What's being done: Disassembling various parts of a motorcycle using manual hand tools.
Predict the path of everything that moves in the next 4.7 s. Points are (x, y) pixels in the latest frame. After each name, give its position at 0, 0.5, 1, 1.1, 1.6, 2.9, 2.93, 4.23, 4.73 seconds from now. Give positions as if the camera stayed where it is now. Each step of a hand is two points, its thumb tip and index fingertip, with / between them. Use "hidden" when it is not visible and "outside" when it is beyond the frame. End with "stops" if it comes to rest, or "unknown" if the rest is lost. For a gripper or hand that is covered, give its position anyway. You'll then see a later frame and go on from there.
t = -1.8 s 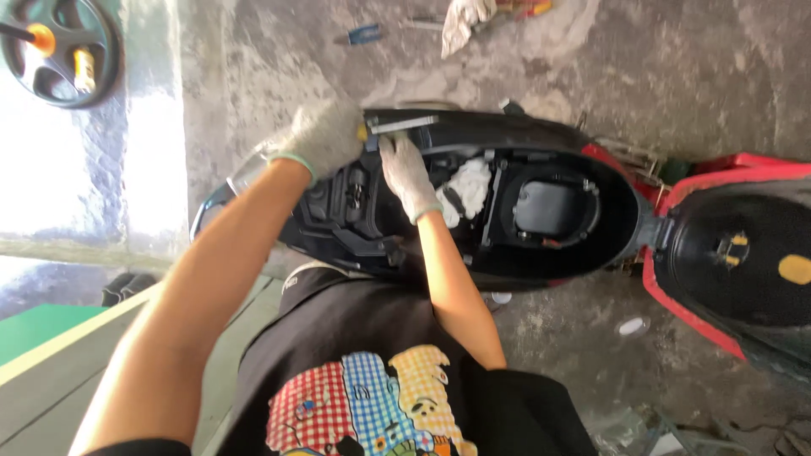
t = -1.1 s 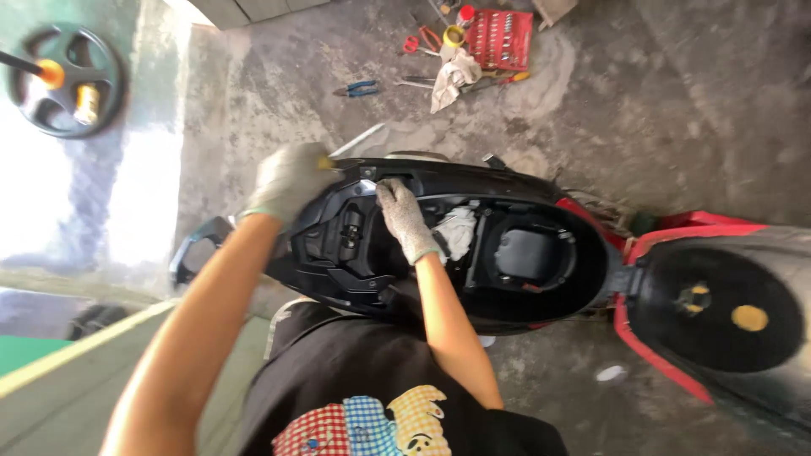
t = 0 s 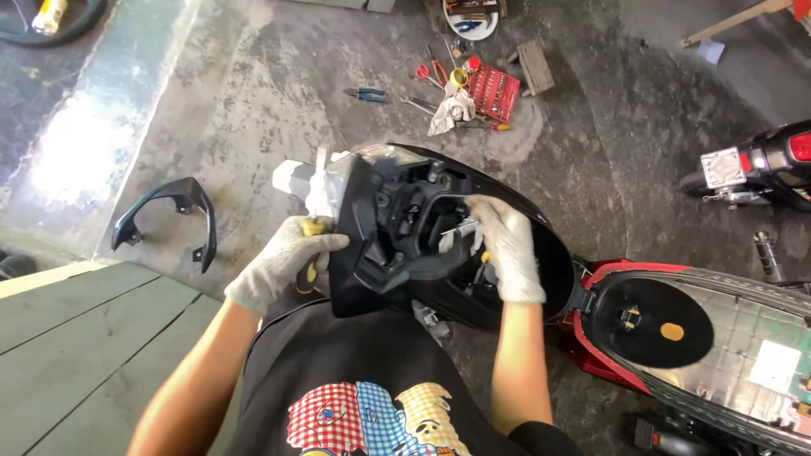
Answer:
black V-shaped plastic tail cover: (367, 253) (302, 252) (337, 232) (344, 236) (382, 245) (285, 280) (283, 277) (167, 137) (183, 154)
large screwdriver with yellow and black handle: (312, 229) (244, 232) (257, 222) (264, 223) (303, 226) (223, 258) (219, 257) (163, 174) (171, 181)
small yellow-handled screwdriver: (485, 256) (458, 241) (519, 286) (510, 285) (535, 280) stops
left hand: (344, 240)/(339, 244) (284, 232)/(282, 236) (296, 220)/(291, 220) (300, 222)/(291, 223) (338, 228)/(329, 227) (267, 272)/(261, 271) (264, 270)/(259, 271) (148, 163)/(157, 167) (166, 169)/(172, 176)
right hand: (478, 204)/(469, 198) (465, 208)/(460, 206) (557, 245)/(552, 244) (544, 248)/(541, 246) (505, 244)/(504, 241) (435, 252)/(441, 235) (434, 252)/(436, 236) unknown

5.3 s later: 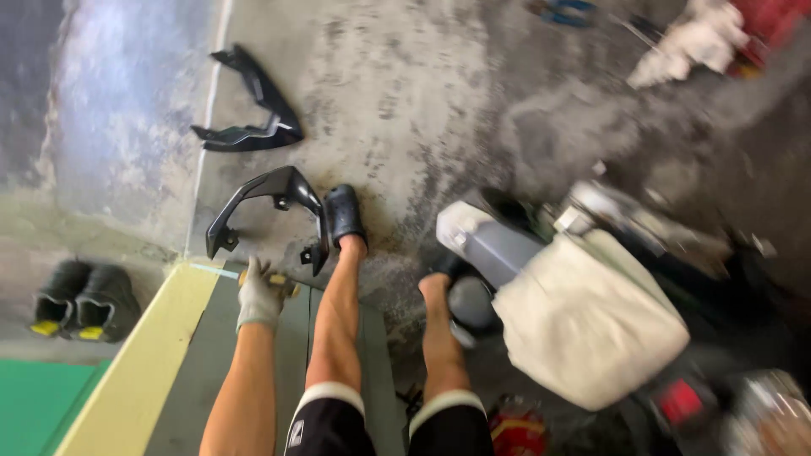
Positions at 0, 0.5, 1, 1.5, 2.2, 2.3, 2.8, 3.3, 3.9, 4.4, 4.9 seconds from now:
large screwdriver with yellow and black handle: (257, 277) (224, 327) (764, 270) outside outside outside outside outside outside outside outside
left hand: (252, 258)/(268, 262) (232, 346)/(226, 332) (798, 325)/(799, 206) outside outside outside outside outside outside outside outside
right hand: (640, 402)/(648, 382) outside outside outside outside outside outside/(805, 434) outside/(767, 428) outside/(767, 425) outside/(785, 427) outside/(805, 425)

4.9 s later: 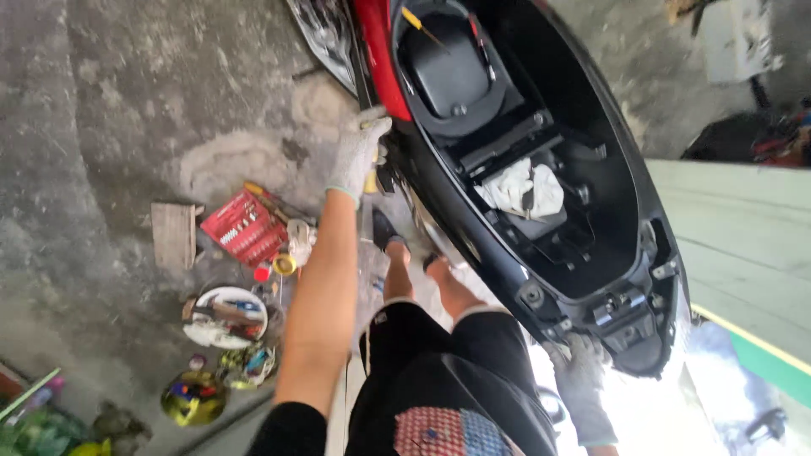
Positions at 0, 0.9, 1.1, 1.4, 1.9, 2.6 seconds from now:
large screwdriver with yellow and black handle: (371, 177) (399, 186) (424, 217) (400, 207) hidden hidden
left hand: (383, 121)/(386, 113) (427, 138)/(421, 132) (455, 150)/(445, 164) (434, 127)/(418, 141) (400, 44)/(381, 48) (399, 31)/(376, 30)
right hand: (546, 350)/(567, 341) (561, 340)/(571, 332) (542, 297)/(561, 268) (481, 230)/(499, 232) (451, 192)/(456, 187) (465, 225)/(474, 199)

